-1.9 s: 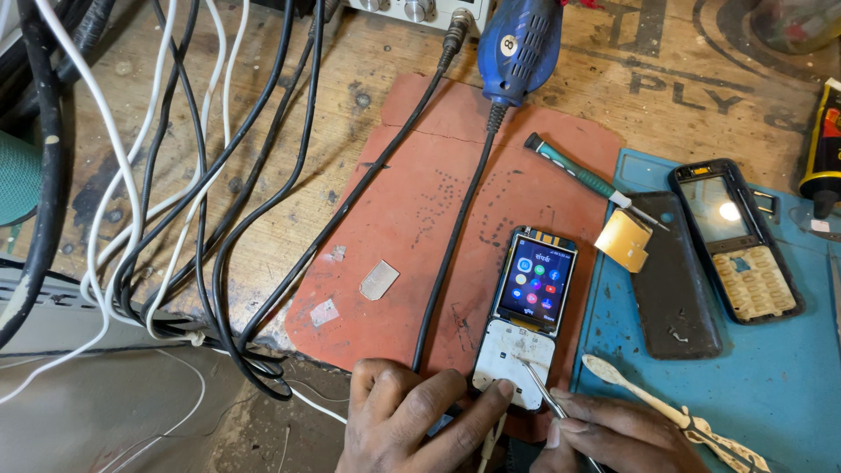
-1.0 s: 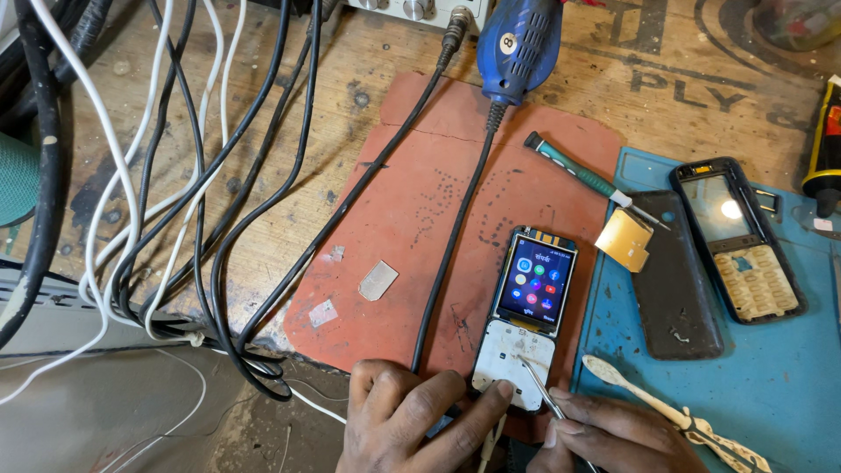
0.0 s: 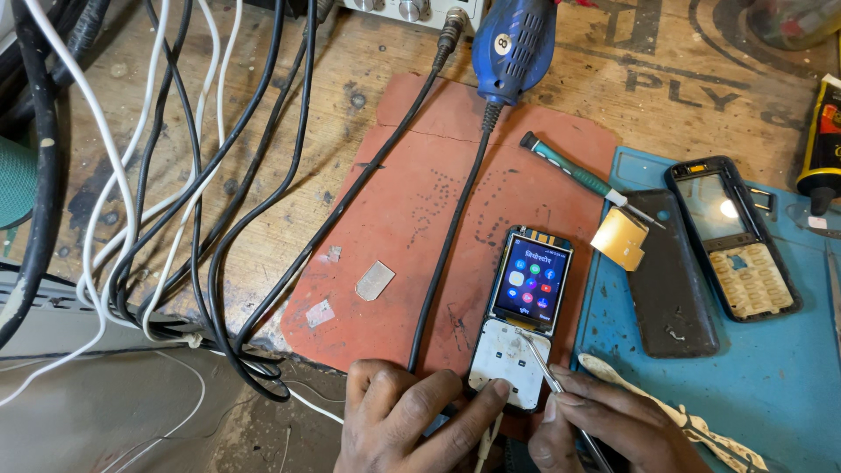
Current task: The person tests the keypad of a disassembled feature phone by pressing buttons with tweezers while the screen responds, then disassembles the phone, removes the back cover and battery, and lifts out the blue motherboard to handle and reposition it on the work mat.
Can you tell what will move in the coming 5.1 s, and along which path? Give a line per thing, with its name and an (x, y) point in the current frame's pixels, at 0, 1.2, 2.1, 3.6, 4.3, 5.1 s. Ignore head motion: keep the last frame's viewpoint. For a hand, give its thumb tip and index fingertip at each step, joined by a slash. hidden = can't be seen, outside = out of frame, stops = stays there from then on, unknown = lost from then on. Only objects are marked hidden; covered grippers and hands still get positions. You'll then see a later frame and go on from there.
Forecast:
metal tweezers: (562, 398) (576, 408) (608, 401) (569, 434) (554, 421) (566, 410)
left hand: (488, 418)/(504, 390) (484, 402)/(493, 372) (485, 414)/(496, 380) (476, 406)/(485, 387) (479, 405)/(489, 387) (482, 402)/(492, 383)
right hand: (546, 432)/(555, 400) (603, 434)/(593, 412) (604, 401)/(611, 388) (579, 455)/(589, 416) (556, 453)/(583, 416) (565, 417)/(572, 398)

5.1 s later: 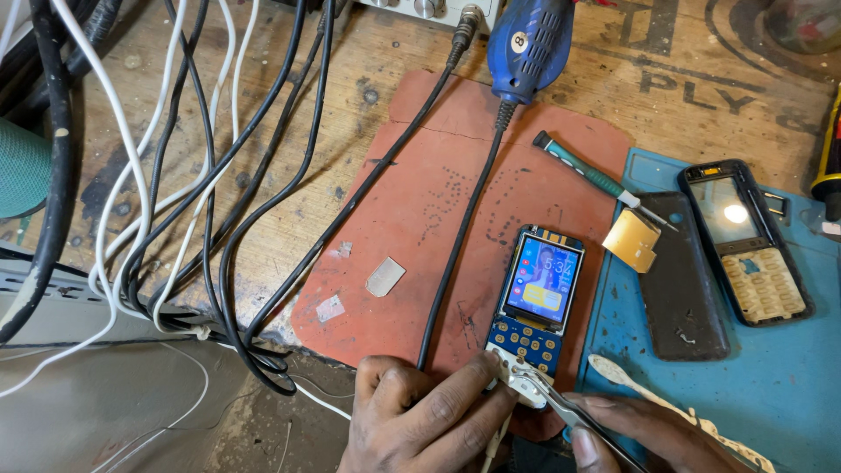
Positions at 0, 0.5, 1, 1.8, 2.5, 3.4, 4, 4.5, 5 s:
metal tweezers: (578, 419) (576, 421) (563, 428) (563, 428) (562, 424) (569, 423) (622, 409) (609, 403) (594, 411)
left hand: (497, 411)/(508, 393) (497, 409)/(508, 391) (499, 409)/(503, 389) (502, 408)/(514, 385) (501, 405)/(515, 382) (501, 407)/(513, 388) (500, 417)/(515, 393) (499, 414)/(514, 387) (506, 414)/(522, 363)
right hand: (577, 427)/(584, 407) (576, 441)/(598, 410) (573, 443)/(582, 419) (591, 441)/(577, 399) (589, 448)/(574, 406) (580, 449)/(581, 423) (610, 411)/(606, 383) (591, 401)/(590, 377) (574, 418)/(593, 391)

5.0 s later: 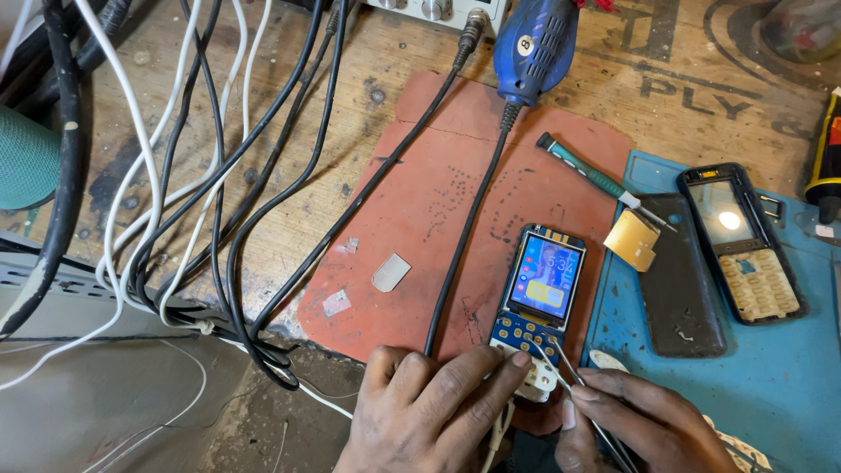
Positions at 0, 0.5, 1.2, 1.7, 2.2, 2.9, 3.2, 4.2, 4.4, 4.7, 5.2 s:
left hand: (502, 407)/(517, 357) (494, 397)/(520, 334) (494, 390)/(518, 333) (499, 396)/(527, 333) (497, 392)/(526, 327) (501, 398)/(528, 334) (494, 395)/(523, 329) (494, 405)/(520, 335) (498, 408)/(523, 338) (491, 415)/(521, 332) (491, 417)/(522, 336)
right hand: (567, 413)/(586, 387) (567, 408)/(589, 393) (568, 408)/(589, 395) (570, 406)/(589, 400) (575, 403)/(597, 397) (578, 406)/(600, 402) (580, 406)/(600, 400) (584, 421)/(599, 406) (592, 412)/(600, 409) (589, 412)/(599, 407) (587, 426)/(605, 402)

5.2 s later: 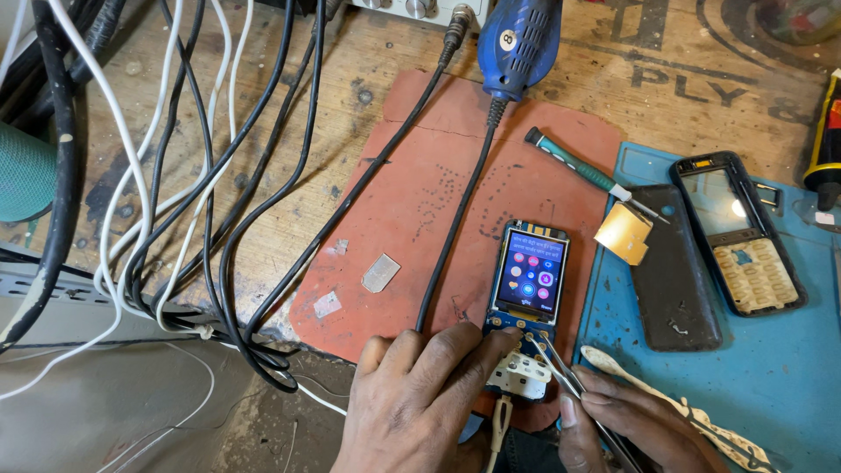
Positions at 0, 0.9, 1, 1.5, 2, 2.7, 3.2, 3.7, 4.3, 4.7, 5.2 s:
metal tweezers: (587, 401) (582, 403) (581, 403) (582, 402) (578, 400) (576, 401) (569, 396) (578, 397) (574, 399) (569, 397) (580, 400)
white keypad dome sheet: (519, 374) (518, 374) (517, 373) (517, 372) (516, 370) (515, 369) (509, 357) (513, 350) (510, 353) (520, 351) (523, 347)
left hand: (477, 412)/(504, 331) (469, 393)/(503, 331) (470, 399)/(502, 334) (469, 392)/(500, 330) (465, 384)/(501, 328) (471, 397)/(501, 323) (474, 396)/(497, 338) (486, 404)/(507, 341) (483, 406)/(506, 337) (483, 406)/(510, 333) (497, 394)/(524, 323)
right hand: (577, 419)/(595, 394) (572, 408)/(603, 395) (567, 419)/(591, 399) (570, 401)/(602, 394) (565, 408)/(596, 393) (560, 406)/(592, 394) (558, 401)/(588, 393) (569, 404)/(598, 397) (565, 407)/(593, 400) (577, 424)/(594, 399) (569, 409)/(599, 394)

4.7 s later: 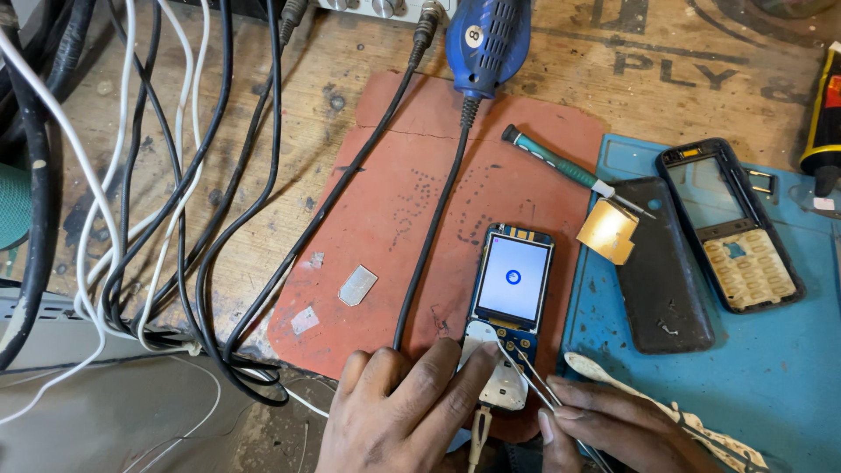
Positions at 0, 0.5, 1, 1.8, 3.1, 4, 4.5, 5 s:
metal tweezers: (555, 407) (564, 411) (590, 407) (594, 398) (571, 419) (549, 410) stops
white keypad dome sheet: (495, 365) (499, 361) (501, 359) (486, 347) (494, 370) (499, 369) stops
left hand: (461, 423)/(483, 348) (475, 411)/(497, 337) (487, 415)/(492, 339) (459, 388)/(471, 347) (472, 375)/(465, 320) (468, 379)/(463, 356) (460, 386)/(463, 368) (462, 379)/(467, 367)
right hand: (563, 435)/(579, 410) (554, 420)/(582, 405) (600, 416)/(600, 408) (605, 415)/(596, 387) (571, 428)/(589, 400) (578, 435)/(586, 434) (582, 440)/(597, 433) (567, 431)/(589, 417)

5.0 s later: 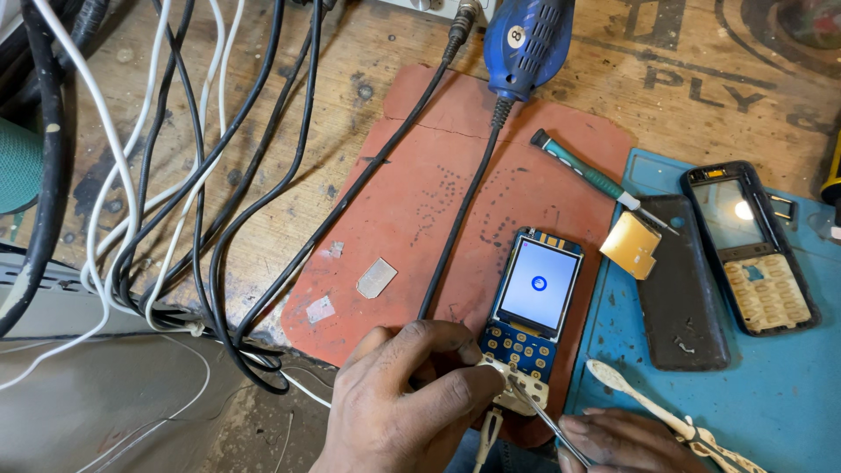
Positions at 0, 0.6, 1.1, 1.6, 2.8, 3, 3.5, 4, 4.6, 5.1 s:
metal tweezers: (557, 434) (563, 434) (573, 443) (607, 419) (597, 420) (600, 428) (596, 428) (600, 432) stops
left hand: (485, 397)/(494, 385) (483, 394)/(502, 368) (478, 396)/(498, 372) (504, 391)/(502, 331) (499, 397)/(497, 358) (498, 395)/(499, 360) (501, 396)/(499, 360) (509, 407)/(498, 364) (516, 407)/(500, 362) (516, 410)/(500, 365)
right hand: (572, 452)/(596, 441) (578, 455)/(581, 423) (598, 464)/(588, 430) (602, 438)/(609, 430) (606, 413)/(607, 406) (609, 426)/(610, 423) (611, 421)/(618, 417) (612, 446)/(620, 437) (597, 436)/(602, 417) (603, 432)/(613, 415)

